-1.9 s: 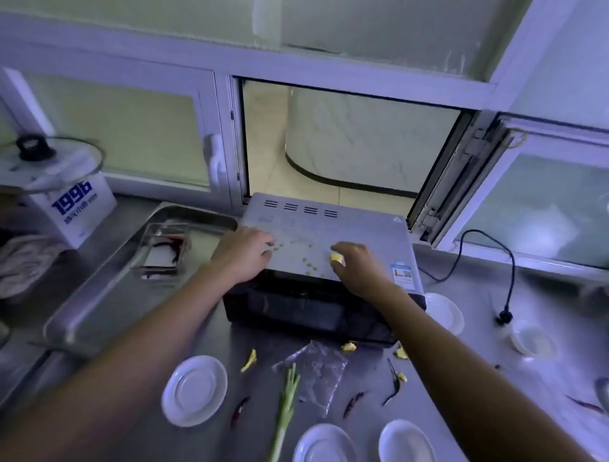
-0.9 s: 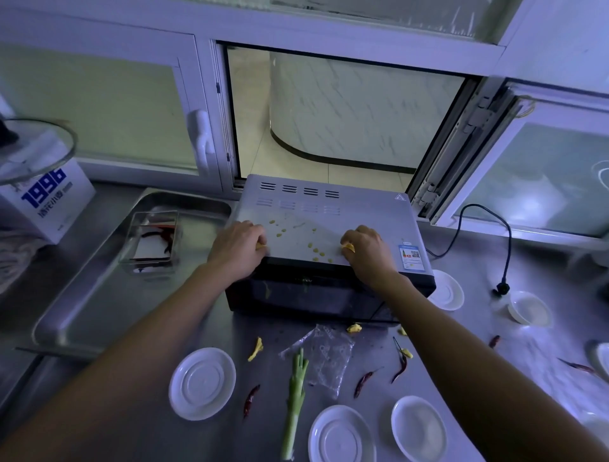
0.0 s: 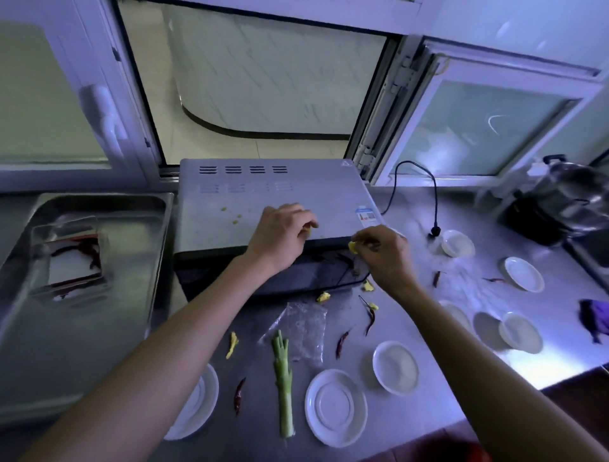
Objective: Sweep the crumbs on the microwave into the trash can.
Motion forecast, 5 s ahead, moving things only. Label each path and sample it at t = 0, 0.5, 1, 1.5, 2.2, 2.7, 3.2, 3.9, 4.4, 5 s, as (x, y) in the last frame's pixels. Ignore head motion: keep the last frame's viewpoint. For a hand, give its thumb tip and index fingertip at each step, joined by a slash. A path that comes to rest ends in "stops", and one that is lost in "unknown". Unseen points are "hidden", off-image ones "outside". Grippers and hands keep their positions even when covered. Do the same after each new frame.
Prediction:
yellow food scrap: (352, 247) (472, 325) outside outside outside outside outside hidden hidden hidden
yellow food scrap: (308, 227) (432, 302) (599, 435) outside outside outside outside hidden hidden hidden
left hand: (305, 232)/(312, 225) (429, 303)/(434, 301) (600, 435)/(606, 437) outside outside outside outside outside outside outside
right hand: (356, 248)/(355, 242) (475, 325)/(476, 319) outside outside outside outside outside outside outside outside

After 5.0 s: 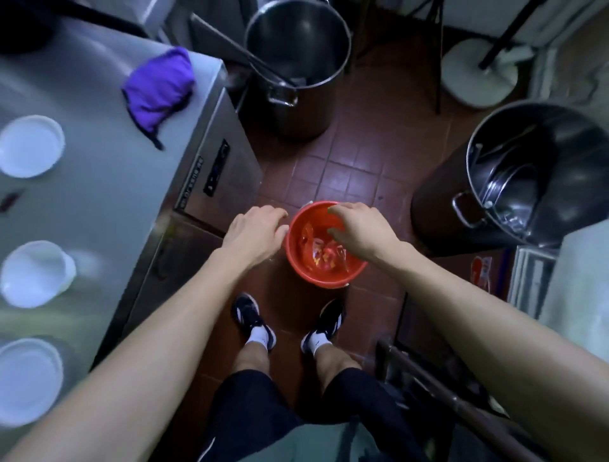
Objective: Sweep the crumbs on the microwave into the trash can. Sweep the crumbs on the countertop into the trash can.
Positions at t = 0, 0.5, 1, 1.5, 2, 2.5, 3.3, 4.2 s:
left hand: (287, 224)/(284, 212) (107, 304)/(119, 287) outside outside outside outside outside outside
right hand: (332, 230)/(331, 213) (186, 279)/(174, 251) outside outside outside outside outside outside

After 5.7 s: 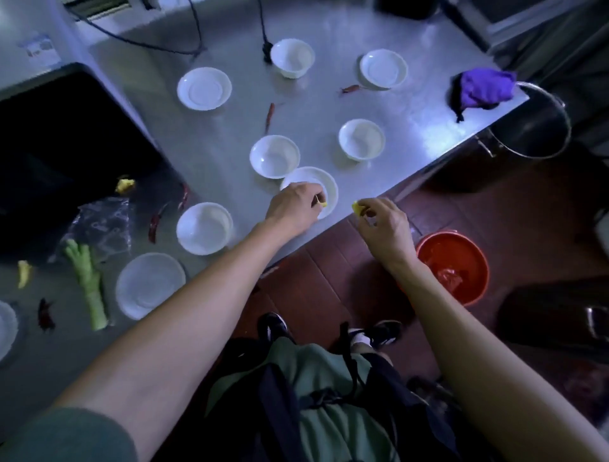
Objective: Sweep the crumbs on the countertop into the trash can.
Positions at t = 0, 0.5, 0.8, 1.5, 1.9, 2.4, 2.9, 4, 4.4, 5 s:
yellow food chunk: (359, 208) (503, 249) (557, 276) (541, 288) (514, 253) (479, 264) (444, 272) hidden hidden hidden
small yellow food scrap: (323, 203) (464, 237) (518, 251) (516, 260) (493, 233) (469, 242) (447, 260) hidden hidden hidden
left hand: (319, 203)/(321, 203) (468, 237)/(467, 235) (523, 250)/(521, 248) (520, 261)/(521, 260) (496, 232)/(497, 233) (472, 242)/(471, 242) (448, 258)/(449, 259) (464, 255)/(462, 251) (510, 239)/(502, 231) (482, 200)/(472, 187)
right hand: (362, 215)/(360, 206) (503, 257)/(502, 247) (555, 283)/(553, 276) (541, 295)/(538, 290) (512, 259)/(512, 256) (479, 269)/(478, 265) (444, 276)/(443, 273) (471, 274)/(468, 272) (524, 255)/(519, 253) (520, 219)/(518, 203)

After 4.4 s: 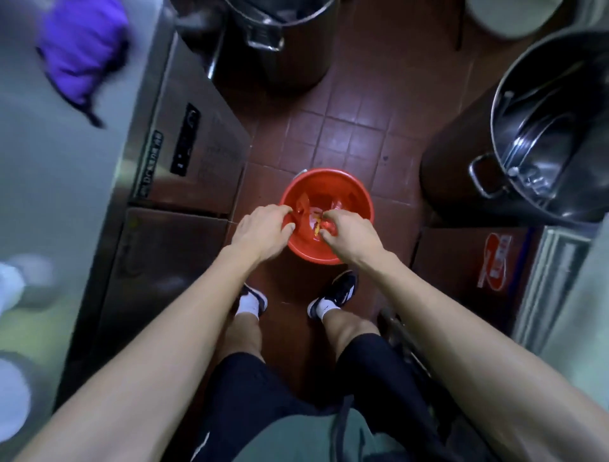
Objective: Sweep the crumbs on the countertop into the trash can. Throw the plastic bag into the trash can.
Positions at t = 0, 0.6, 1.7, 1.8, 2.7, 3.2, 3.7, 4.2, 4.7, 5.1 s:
left hand: (293, 224)/(290, 210) (153, 281)/(146, 253) outside outside outside outside outside outside outside outside
right hand: (323, 229)/(324, 221) (216, 268)/(209, 237) outside outside outside outside outside outside outside outside

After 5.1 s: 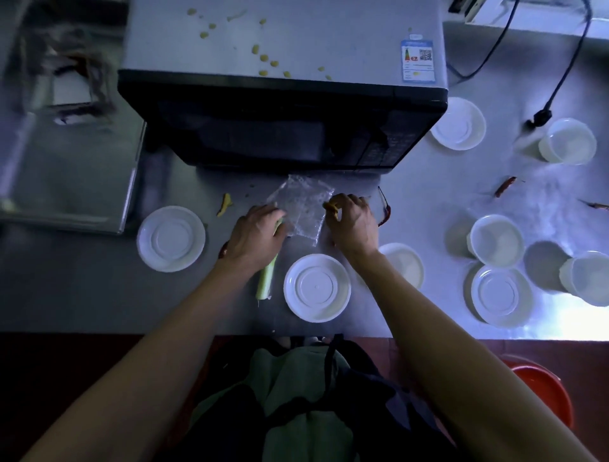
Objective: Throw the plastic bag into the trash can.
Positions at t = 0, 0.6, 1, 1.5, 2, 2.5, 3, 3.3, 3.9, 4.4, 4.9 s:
lumpy yellow food scrap: (332, 208) (294, 218) (275, 217) (271, 213) (303, 231) (426, 334) outside outside outside outside outside
long yellow food strip: (225, 204) (225, 204) (227, 200) (237, 201) (257, 207) (385, 300) outside outside outside outside outside
left hand: (282, 224)/(283, 216) (237, 227)/(237, 213) (226, 208)/(223, 198) (228, 202)/(234, 194) (250, 209)/(259, 205) (378, 301)/(387, 300) outside outside outside outside outside
right hand: (332, 210)/(333, 206) (295, 220)/(294, 219) (274, 219)/(272, 215) (264, 215)/(267, 210) (303, 236)/(302, 229) (422, 341)/(424, 333) outside outside outside outside outside

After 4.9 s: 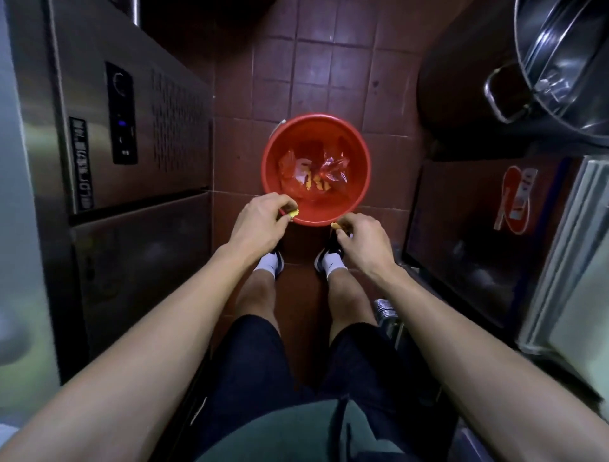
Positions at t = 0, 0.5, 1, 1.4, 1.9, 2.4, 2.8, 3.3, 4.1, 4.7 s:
lumpy yellow food scrap: (336, 226) (326, 200) (319, 193) (311, 187) hidden hidden hidden hidden hidden hidden
long yellow food strip: (293, 213) (299, 194) hidden hidden hidden hidden hidden hidden hidden hidden
left hand: (290, 218)/(296, 209) (296, 198)/(301, 191) (299, 184)/(302, 176) (294, 184)/(296, 178) (290, 203)/(290, 191) (292, 218)/(285, 200) (254, 289)/(240, 265) outside/(111, 448) outside outside
right hand: (338, 229)/(339, 228) (327, 199)/(328, 197) (318, 193)/(319, 193) (314, 188)/(316, 185) (323, 205)/(322, 196) (335, 213)/(325, 198) (309, 269)/(304, 248) outside/(146, 438) outside outside

